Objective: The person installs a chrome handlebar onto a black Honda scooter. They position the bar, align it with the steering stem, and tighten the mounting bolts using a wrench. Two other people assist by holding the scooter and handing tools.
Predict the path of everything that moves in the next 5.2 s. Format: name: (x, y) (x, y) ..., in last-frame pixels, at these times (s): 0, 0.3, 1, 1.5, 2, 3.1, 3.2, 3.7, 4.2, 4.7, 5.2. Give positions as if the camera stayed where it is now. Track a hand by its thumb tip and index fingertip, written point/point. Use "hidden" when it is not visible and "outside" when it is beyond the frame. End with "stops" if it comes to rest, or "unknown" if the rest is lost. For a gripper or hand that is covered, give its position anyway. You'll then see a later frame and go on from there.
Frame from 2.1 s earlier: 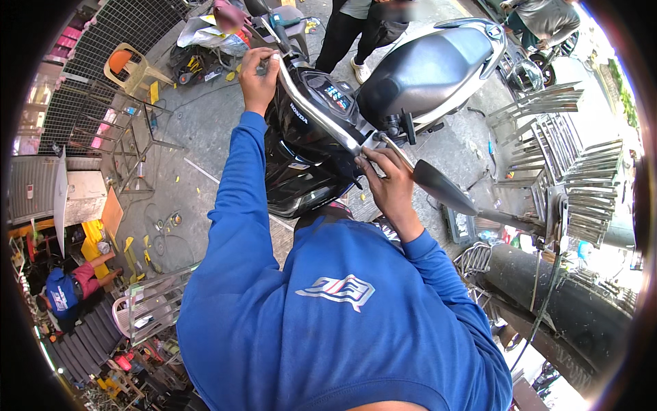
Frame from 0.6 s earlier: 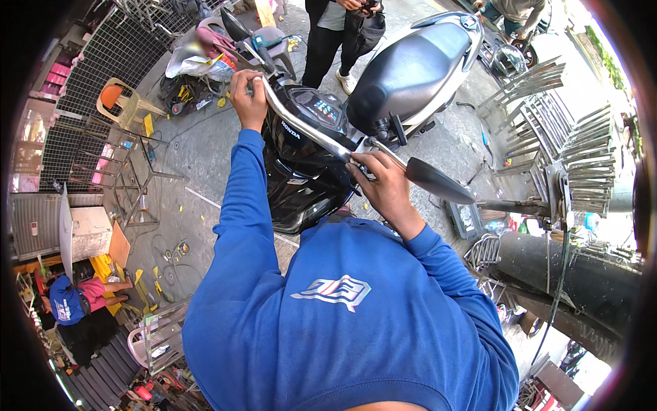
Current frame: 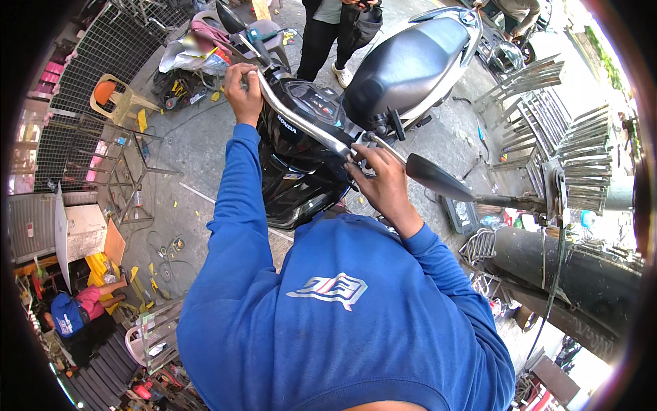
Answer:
right hand: (350, 167)/(354, 151) (351, 168)/(355, 151) (354, 165)/(359, 151) (353, 165)/(359, 152) (352, 166)/(360, 151) (351, 167)/(357, 154) (351, 167)/(358, 154) (367, 175)/(369, 161) (363, 183)/(368, 149) stops

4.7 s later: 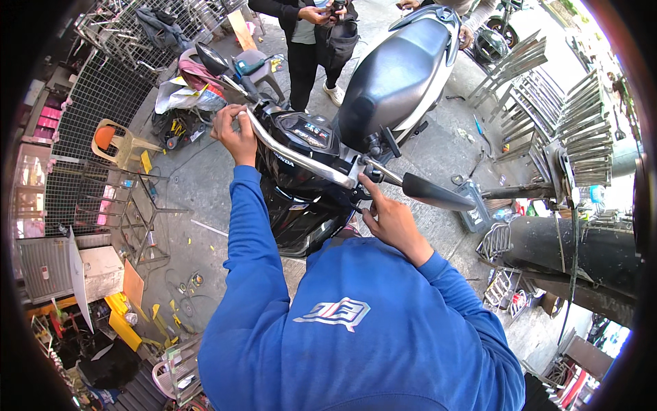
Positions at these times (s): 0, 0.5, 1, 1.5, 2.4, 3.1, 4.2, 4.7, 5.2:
right hand: (367, 213)/(365, 174) (365, 210)/(368, 172) (354, 193)/(361, 168) (350, 190)/(354, 173) (351, 189)/(354, 169) (258, 104)/(256, 95) (256, 73)/(254, 68) (332, 159)/(331, 144) (354, 191)/(360, 171)

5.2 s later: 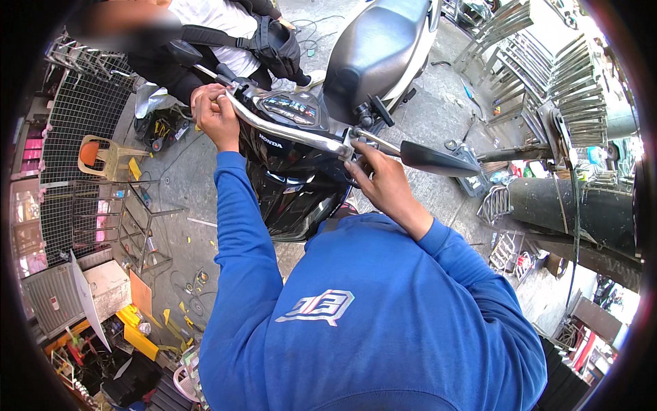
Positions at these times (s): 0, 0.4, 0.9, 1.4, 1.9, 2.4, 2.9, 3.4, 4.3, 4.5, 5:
right hand: (349, 166)/(353, 145) (343, 163)/(347, 144) (347, 166)/(350, 142) (354, 169)/(356, 147) (352, 166)/(352, 145) (349, 165)/(349, 147) (348, 164)/(350, 147) (355, 181)/(363, 127) (355, 183)/(355, 131) (353, 179)/(353, 134) (345, 165)/(347, 141)

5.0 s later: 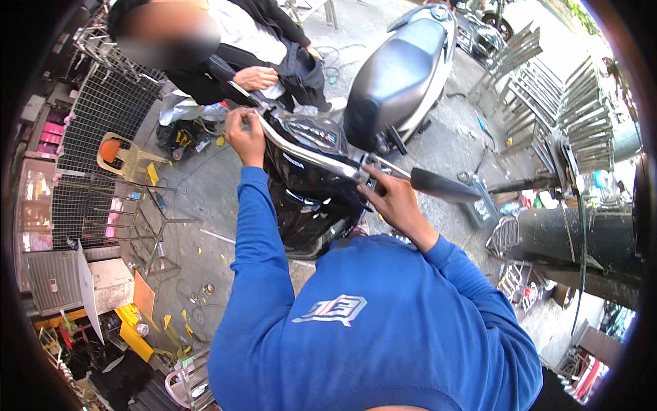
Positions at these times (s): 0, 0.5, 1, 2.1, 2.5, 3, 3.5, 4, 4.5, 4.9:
right hand: (361, 189)/(364, 167) (357, 188)/(362, 171) (357, 193)/(362, 169) (276, 107)/(276, 124) (290, 128)/(295, 135) (316, 129)/(327, 134) (351, 188)/(358, 166) (356, 185)/(361, 172) stops

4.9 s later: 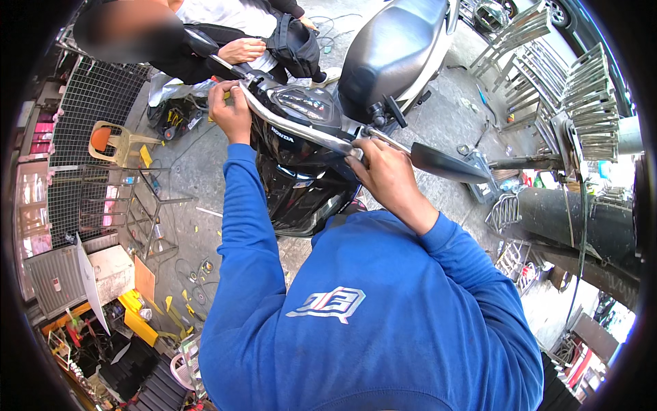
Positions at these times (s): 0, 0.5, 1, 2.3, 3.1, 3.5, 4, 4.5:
right hand: (350, 160)/(357, 146) (349, 163)/(355, 145) (359, 167)/(367, 150) (348, 165)/(351, 148) (355, 171)/(358, 154) (358, 174)/(362, 164) (348, 162)/(354, 144) (356, 154)/(361, 135)

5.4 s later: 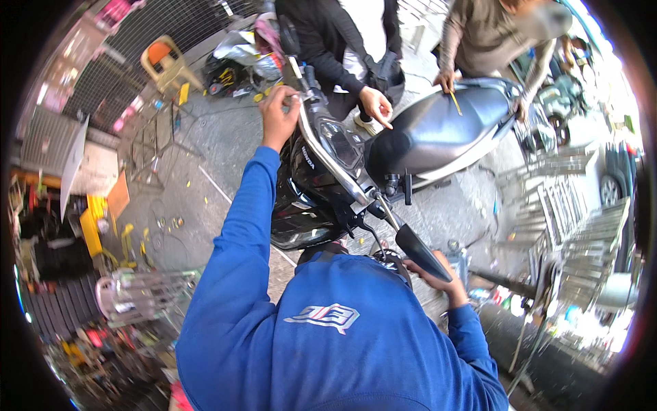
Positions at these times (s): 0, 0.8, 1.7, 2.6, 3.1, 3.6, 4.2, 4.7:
chrome handlebar crossbar: (325, 159) (324, 147) stops
right hand: (411, 256)/(407, 253) (312, 110)/(310, 137) (361, 185)/(366, 177) (361, 186)/(364, 177) (360, 186)/(361, 174) (360, 187)/(362, 177) stops

